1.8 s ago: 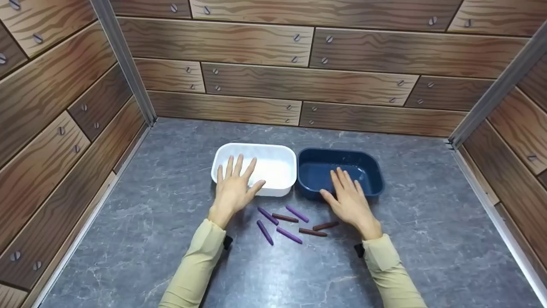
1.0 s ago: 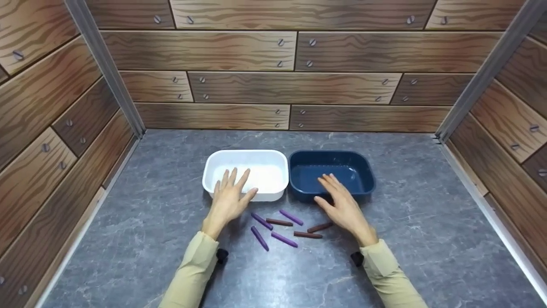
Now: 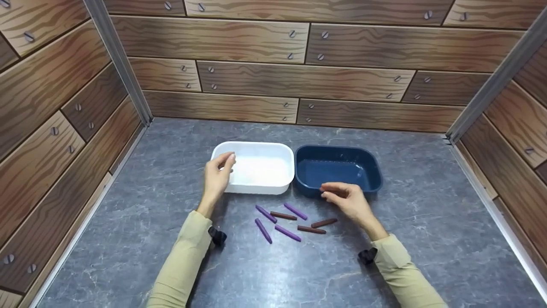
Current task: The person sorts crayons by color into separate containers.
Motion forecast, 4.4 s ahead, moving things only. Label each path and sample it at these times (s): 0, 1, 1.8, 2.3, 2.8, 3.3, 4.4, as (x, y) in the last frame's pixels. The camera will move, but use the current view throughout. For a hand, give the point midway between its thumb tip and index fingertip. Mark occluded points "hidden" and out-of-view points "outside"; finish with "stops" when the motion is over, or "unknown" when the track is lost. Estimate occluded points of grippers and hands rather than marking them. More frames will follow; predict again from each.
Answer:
brown crayon: (324, 223) (324, 223) (324, 224) (324, 224) (323, 217) (323, 215) (299, 194)
left hand: (243, 159) (222, 157) stops
right hand: (329, 194) (334, 218) (337, 225) (337, 225) (337, 221) (337, 218) (314, 197)

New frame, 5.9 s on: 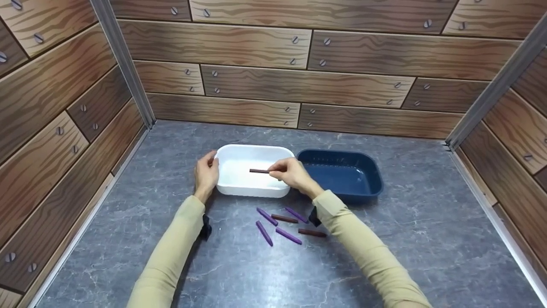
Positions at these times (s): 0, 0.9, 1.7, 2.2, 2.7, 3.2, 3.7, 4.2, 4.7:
brown crayon: (262, 171) (253, 173) stops
right hand: (277, 177) (267, 179) (268, 181) (267, 181) (267, 182) (265, 175) (268, 170) (278, 171) (293, 182)

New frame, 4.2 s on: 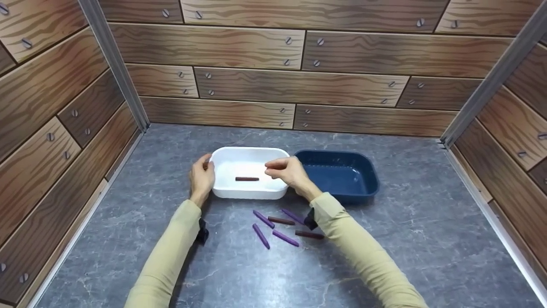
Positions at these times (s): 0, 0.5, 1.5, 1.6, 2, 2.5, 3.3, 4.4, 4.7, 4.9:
right hand: (274, 173) (289, 184) (318, 209) (319, 212) (320, 218) (321, 229) (322, 238) (322, 236) (321, 232) (321, 230)

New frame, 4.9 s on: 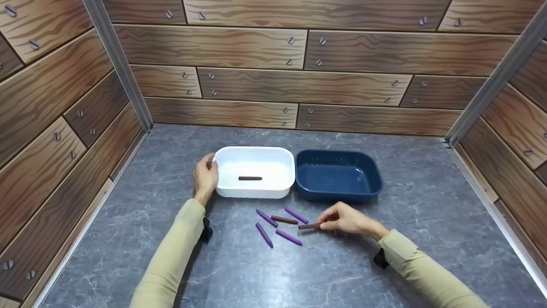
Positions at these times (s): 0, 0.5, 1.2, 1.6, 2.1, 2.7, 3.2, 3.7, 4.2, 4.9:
brown crayon: (311, 226) (308, 220) (296, 208) (284, 197) (277, 185) (264, 172) (253, 166) (253, 163) (253, 168) (251, 172)
right hand: (324, 229) (322, 222) (310, 210) (299, 200) (292, 190) (279, 178) (269, 172) (268, 170) (267, 174) (266, 176)

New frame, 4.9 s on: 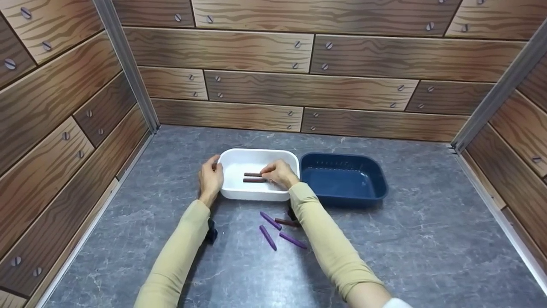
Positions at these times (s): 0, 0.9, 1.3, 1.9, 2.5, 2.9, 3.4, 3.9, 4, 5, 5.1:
right hand: (271, 178) (271, 180) (271, 180) (270, 175) (272, 177) (280, 182) (287, 192) (294, 203) (295, 206) (301, 221) (300, 222)

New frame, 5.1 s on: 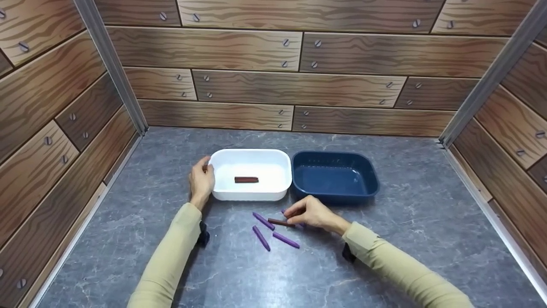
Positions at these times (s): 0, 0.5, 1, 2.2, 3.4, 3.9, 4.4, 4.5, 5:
brown crayon: (280, 222) (281, 222) (281, 223) (277, 211) (258, 188) (255, 177) (255, 169) (254, 167) (251, 164)
right hand: (294, 221) (293, 225) (294, 227) (291, 214) (274, 192) (271, 182) (270, 174) (269, 172) (266, 168)

